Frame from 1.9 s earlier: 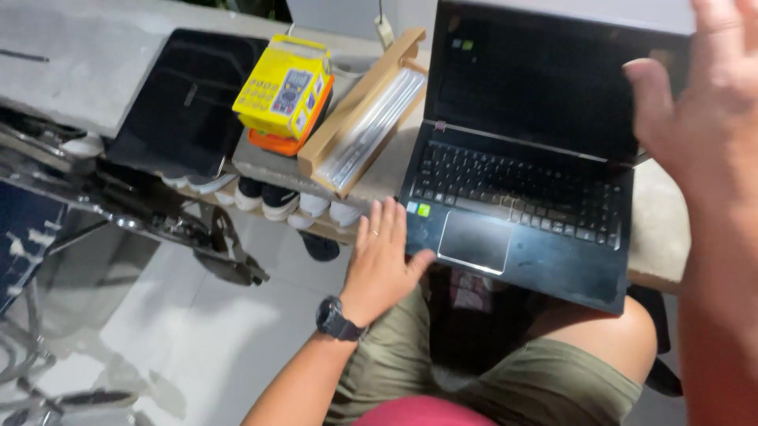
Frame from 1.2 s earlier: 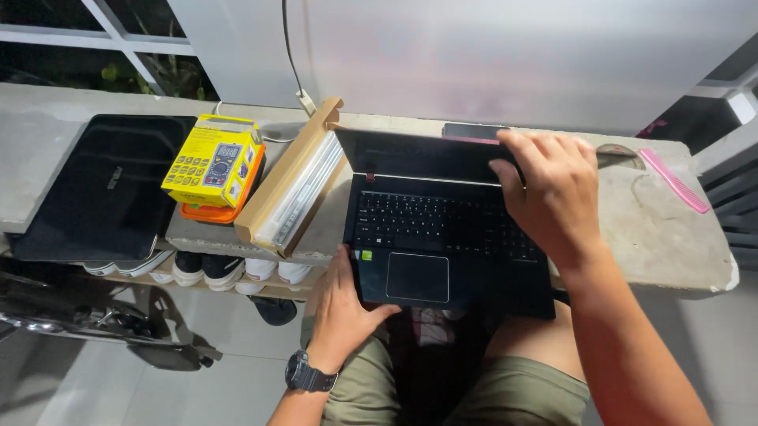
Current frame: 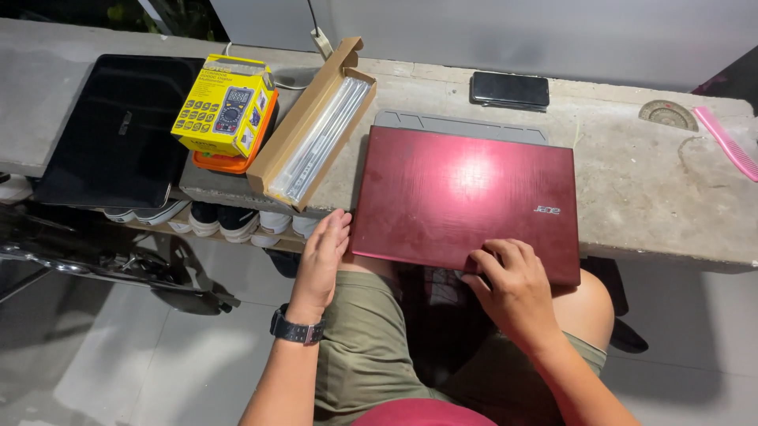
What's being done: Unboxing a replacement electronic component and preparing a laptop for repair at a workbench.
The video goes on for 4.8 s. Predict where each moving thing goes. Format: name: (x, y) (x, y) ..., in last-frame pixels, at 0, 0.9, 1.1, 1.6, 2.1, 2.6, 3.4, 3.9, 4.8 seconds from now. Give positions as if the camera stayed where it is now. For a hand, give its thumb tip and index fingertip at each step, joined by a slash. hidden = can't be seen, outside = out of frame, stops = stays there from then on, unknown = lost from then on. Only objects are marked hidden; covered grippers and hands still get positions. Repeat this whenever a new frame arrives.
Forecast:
red Acer laptop: (468, 199) (501, 127) (488, 105) (514, 133) (487, 209) (491, 227) (490, 214) (479, 219) (479, 237)
left hand: (335, 218)/(340, 209) (378, 195)/(381, 184) (408, 217)/(406, 206) (462, 227)/(463, 211) (460, 278)/(464, 271) (464, 294)/(471, 291) (467, 307)/(478, 299) (453, 310)/(461, 295) (448, 309)/(411, 330)
right hand: (468, 273)/(473, 253) (497, 133)/(510, 103) (506, 96)/(519, 64) (583, 89)/(580, 82) (536, 147)/(527, 156) (518, 159)/(512, 178) (535, 154)/(523, 154) (527, 151)/(512, 158) (563, 139)/(513, 161)

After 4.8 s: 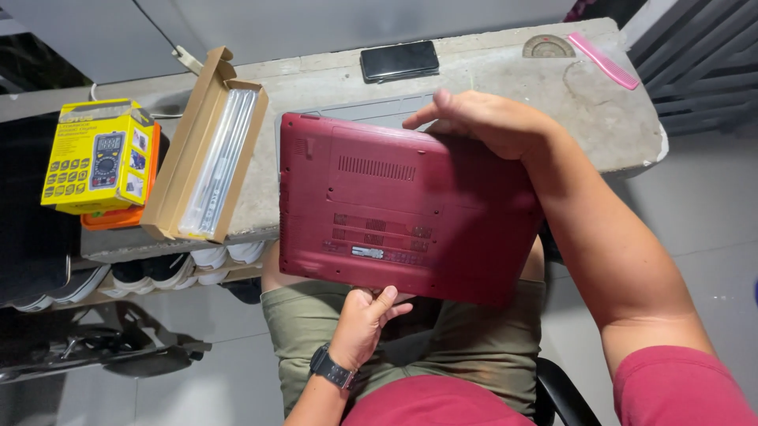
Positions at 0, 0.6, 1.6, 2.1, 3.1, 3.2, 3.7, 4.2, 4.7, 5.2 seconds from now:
red Acer laptop: (405, 209) (406, 213) (410, 222) (408, 225) (409, 223) (409, 222) (406, 226) (410, 225) (393, 168) (385, 180)
left hand: (395, 287)/(365, 318) (395, 287)/(404, 297) (382, 278)/(393, 266) (380, 278)/(388, 268) (393, 299)/(391, 296) (393, 298)/(394, 292) (392, 306)/(386, 280) (397, 307)/(389, 281) (336, 221)/(330, 204) (390, 94)/(371, 107)
right hand: (436, 98)/(406, 130) (475, 52)/(408, 133) (518, 170)/(491, 176) (537, 205)/(507, 174) (535, 201)/(505, 172) (534, 200)/(503, 172) (514, 190)/(499, 168) (528, 167)/(505, 168) (500, 214)/(479, 197) (383, 248)/(374, 235)

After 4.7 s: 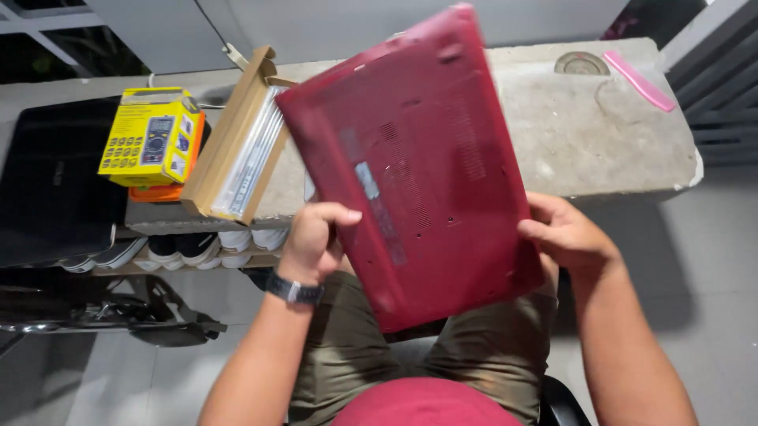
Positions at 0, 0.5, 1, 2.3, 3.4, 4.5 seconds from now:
red Acer laptop: (417, 172) (408, 182) (404, 150) (404, 147) (395, 150) (395, 149)
left hand: (357, 218)/(353, 202) (420, 102)/(402, 113) (446, 100)/(426, 103) (433, 100)/(421, 95) (401, 134)/(397, 114) (166, 154)/(93, 141)
right hand: (518, 226)/(499, 207) (400, 249)/(393, 235) (374, 201)/(369, 197) (380, 195)/(370, 209) (398, 189)/(395, 176) (382, 198)/(382, 179)

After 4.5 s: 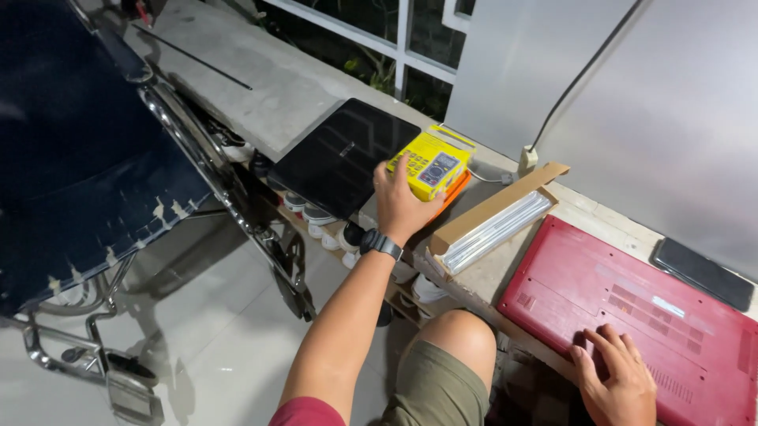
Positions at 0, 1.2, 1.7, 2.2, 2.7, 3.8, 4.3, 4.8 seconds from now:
yellow multimeter box: (431, 163) outside outside stops
orange container lid: (452, 189) (452, 189) (452, 189) (426, 188) (503, 178) outside outside outside
black plastic tool container: hidden hidden (485, 203) (426, 196) (504, 187) outside outside outside
left hand: (440, 193)/(407, 155) (624, 408)/(640, 368) (489, 247)/(489, 240) (421, 221)/(413, 180) (495, 243)/(486, 171) outside outside outside
right hand: (576, 351)/(584, 333) outside outside (474, 284)/(465, 267) (590, 314)/(584, 293) outside outside outside

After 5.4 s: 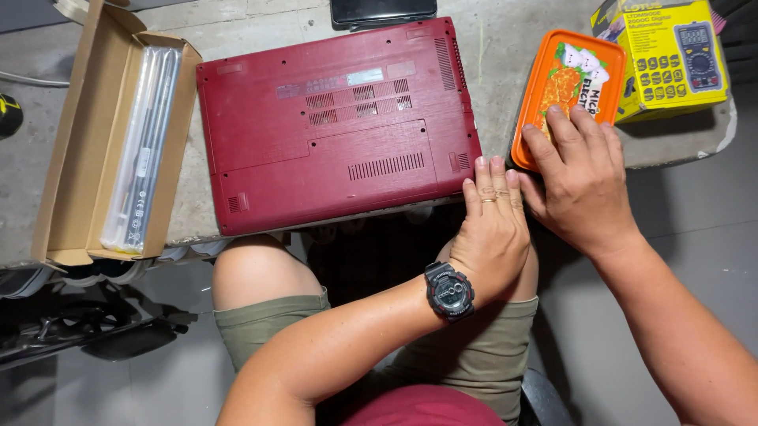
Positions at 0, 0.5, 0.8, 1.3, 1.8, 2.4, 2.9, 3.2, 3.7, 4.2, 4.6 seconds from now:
orange container lid: (570, 103) (568, 94) (570, 92) (582, 90) (639, 61) (690, 40) (702, 48) (708, 42) stops
thin dark metal tool: hidden hidden hidden hidden hidden (601, 121) (601, 121) (612, 105) (629, 77) hidden hidden
left hand: (517, 215)/(513, 170) (506, 207)/(512, 157) (501, 198)/(512, 152) (492, 194)/(508, 153) (494, 194)/(526, 155) (496, 200)/(523, 155) (537, 172)/(518, 166) (549, 176)/(526, 174) (557, 182)/(529, 184) (527, 217)/(530, 202) (520, 229)/(523, 213)
right hand: (519, 170)/(531, 130) (516, 170)/(532, 124) (509, 154)/(533, 123) (518, 141)/(542, 111) (614, 108)/(627, 80) outside (692, 99)/(716, 86) (592, 84)/(600, 80) (632, 36)/(635, 42) (598, 61)/(606, 74) (580, 61)/(590, 76)

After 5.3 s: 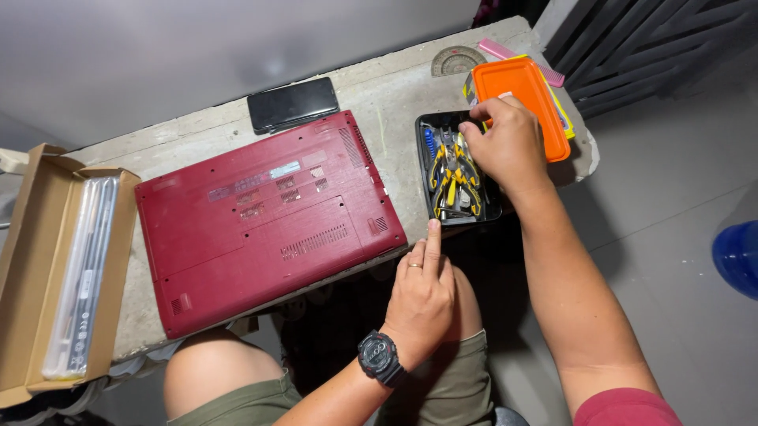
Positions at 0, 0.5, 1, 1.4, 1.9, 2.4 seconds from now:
yellow and black pliers: (457, 181) (457, 181) (451, 178) (470, 157) (487, 144) (495, 150)
left hand: (442, 275)/(441, 257) (440, 276)/(442, 260) (438, 277)/(440, 265) (443, 270)/(441, 265) (438, 199)/(428, 191) (430, 209)/(421, 205)
right hand: (465, 126)/(472, 119) (467, 147)/(462, 143) (464, 173)/(468, 163) (486, 153)/(486, 145) (499, 144)/(504, 133) (504, 148)/(506, 138)

